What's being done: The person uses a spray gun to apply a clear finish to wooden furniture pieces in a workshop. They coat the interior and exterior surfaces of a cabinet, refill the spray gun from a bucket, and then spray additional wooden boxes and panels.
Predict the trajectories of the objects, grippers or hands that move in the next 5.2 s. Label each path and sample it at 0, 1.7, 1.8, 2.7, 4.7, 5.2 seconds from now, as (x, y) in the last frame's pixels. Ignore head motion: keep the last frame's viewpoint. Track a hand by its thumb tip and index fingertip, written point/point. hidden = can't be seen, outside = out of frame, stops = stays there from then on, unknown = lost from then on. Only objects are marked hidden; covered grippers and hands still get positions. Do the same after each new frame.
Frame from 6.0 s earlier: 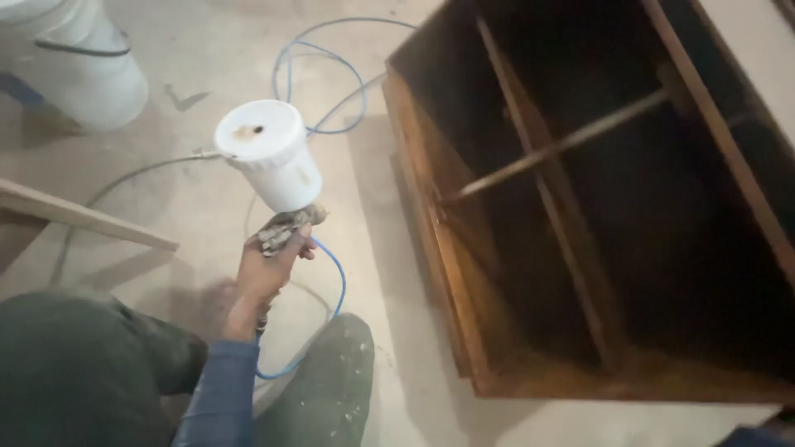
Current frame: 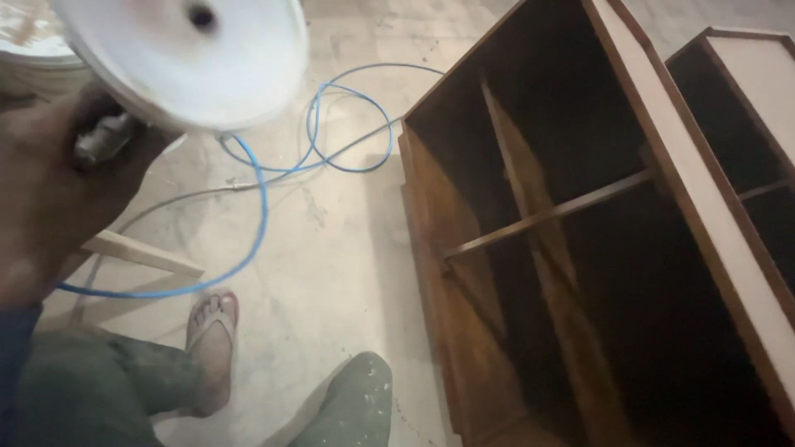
spray gun with white cup: (168, 81) (207, 168) (265, 252) outside (346, 192) (341, 172)
blue air hose: (258, 236) (316, 301) (357, 333) (351, 358) (351, 321) (356, 266)
left hand: (173, 123)/(152, 92) (237, 237)/(230, 217) (279, 298)/(278, 273) outside (341, 221)/(335, 231) (340, 203)/(346, 207)

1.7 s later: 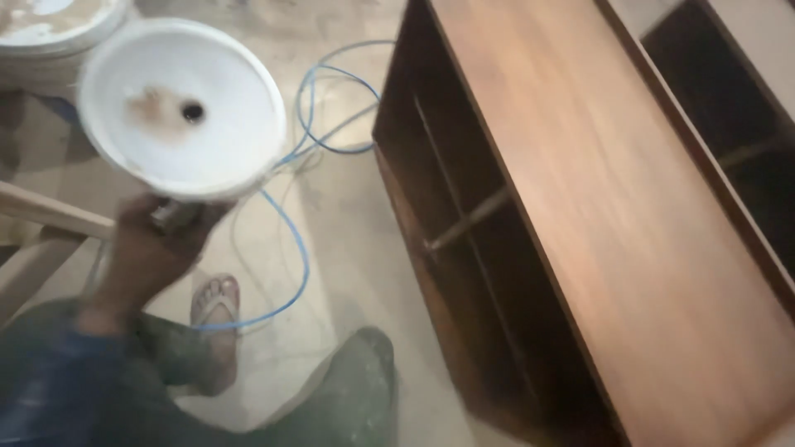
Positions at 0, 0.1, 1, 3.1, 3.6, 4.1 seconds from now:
spray gun with white cup: (184, 143) (250, 227) outside (336, 170) (329, 150) (405, 171)
blue air hose: (303, 273) (347, 304) (334, 322) (347, 298) (348, 242) (293, 115)
left hand: (220, 211)/(212, 192) (268, 272)/(265, 247) outside/(439, 417) (332, 200)/(328, 211) (329, 181)/(336, 185) (382, 182)/(373, 185)

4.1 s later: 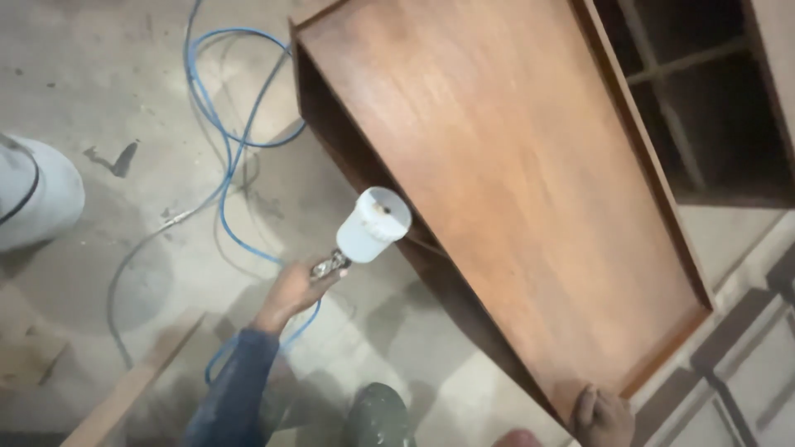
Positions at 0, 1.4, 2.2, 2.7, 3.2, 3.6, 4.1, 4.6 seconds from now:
spray gun with white cup: (360, 238) (411, 228) (414, 232) (413, 238) hidden hidden hidden hidden
blue air hose: (230, 233) (259, 227) (264, 225) (262, 222) (269, 215) (268, 207) stops
left hand: (345, 270)/(335, 260) (417, 236)/(415, 222) (416, 239)/(416, 225) (416, 239)/(409, 232) (421, 236)/(422, 220) stops
right hand: (593, 412)/(588, 426) (592, 387)/(587, 402) (592, 387)/(586, 402) (591, 386)/(586, 401) (593, 387)/(587, 399) (593, 388)/(588, 403) stops

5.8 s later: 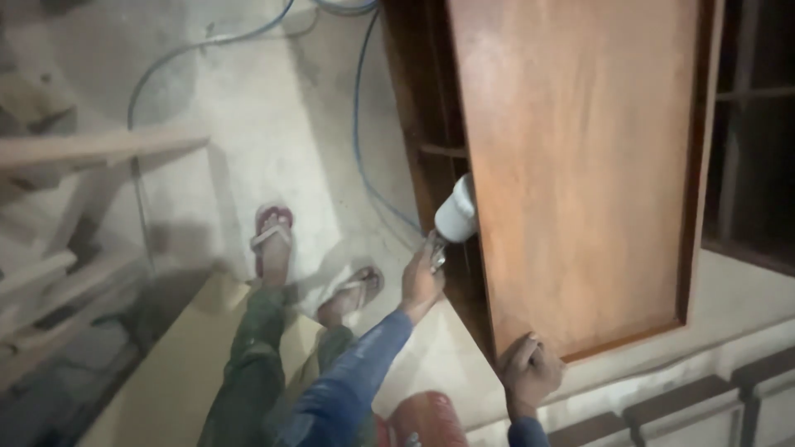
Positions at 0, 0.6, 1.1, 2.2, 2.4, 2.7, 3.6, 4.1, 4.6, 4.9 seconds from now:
spray gun with white cup: (450, 226) (456, 195) (459, 180) (461, 183) (461, 184) (459, 184) (458, 183) (390, 250) (353, 197) (357, 147)
blue air hose: (361, 168) (345, 172) (339, 173) (346, 167) (345, 167) (344, 168) (343, 167) (314, 182) (300, 171) (301, 165)
left hand: (435, 265)/(433, 234) (451, 231)/(451, 193) (454, 204)/(454, 181) (452, 207)/(455, 181) (451, 208)/(455, 175) (450, 208)/(454, 175) (446, 213)/(451, 182) (363, 279)/(365, 256) (340, 236)/(336, 216) (350, 189)/(343, 172)

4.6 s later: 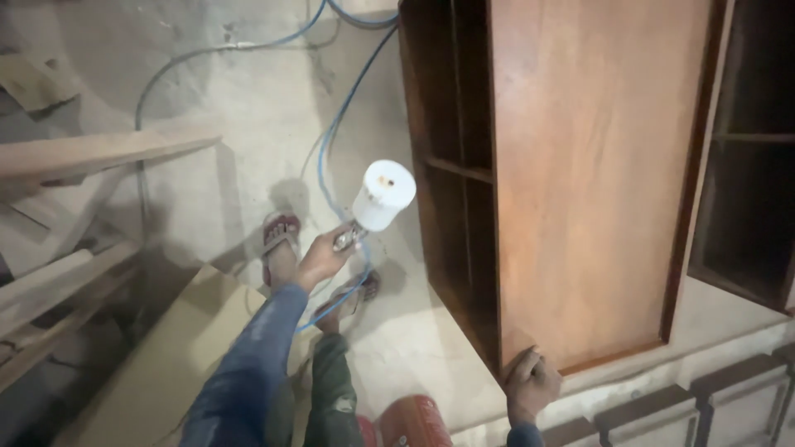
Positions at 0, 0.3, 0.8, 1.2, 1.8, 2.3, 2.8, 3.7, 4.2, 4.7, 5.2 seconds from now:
spray gun with white cup: (373, 209) (383, 162) (390, 167) (384, 19) (420, 70) (443, 93) (439, 56) (414, 238) (423, 216) (433, 218) (446, 261)
blue air hose: (323, 180) (327, 175) (322, 154) (395, 127) (397, 175) (313, 135) (331, 70) (342, 181) (363, 198) (364, 197) (353, 214)
left hand: (358, 246)/(354, 225) (374, 202)/(366, 184) (373, 201)/(367, 183) (378, 63)/(364, 46) (394, 120)/(388, 109) (420, 127)/(414, 117) (417, 100)/(406, 94) (402, 267)/(393, 252) (414, 247)/(407, 233) (425, 254)/(420, 243) (433, 291)/(428, 277)

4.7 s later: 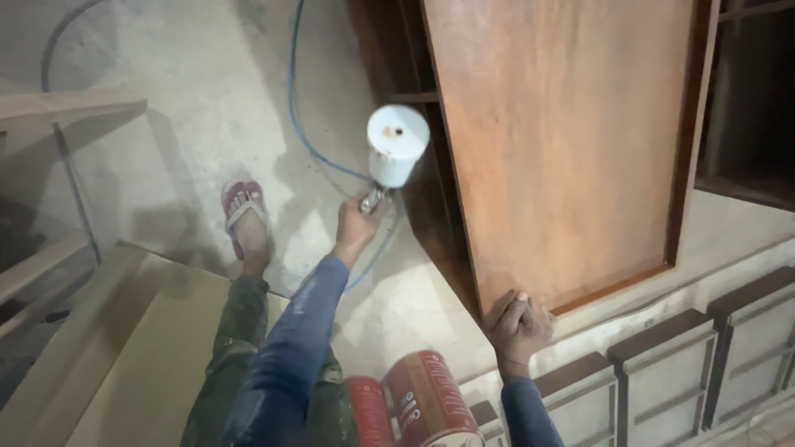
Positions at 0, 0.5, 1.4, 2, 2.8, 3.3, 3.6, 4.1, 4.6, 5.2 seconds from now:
spray gun with white cup: (391, 161) (411, 209) (201, 224) outside outside outside outside outside (372, 167) (396, 210)
blue air hose: (306, 147) (294, 168) (191, 54) (179, 76) (204, 74) (194, 75) (208, 84) (235, 217) (285, 183) (306, 206)
left hand: (387, 204)/(381, 193) (399, 245)/(393, 230) (224, 284)/(223, 272) (264, 44)/(271, 44) (323, 27)/(325, 26) outside (303, 27)/(294, 34) (279, 24)/(277, 0) (363, 206)/(364, 194) (381, 253)/(378, 238)
right hand: (522, 296)/(508, 310) (521, 297)/(508, 311) (417, 299)/(424, 303) (268, 240)/(263, 250) (270, 284)/(253, 298) (271, 268)/(255, 279) (274, 277)/(262, 283) (282, 278)/(267, 287) (319, 331)/(308, 344) (339, 349)/(329, 358)

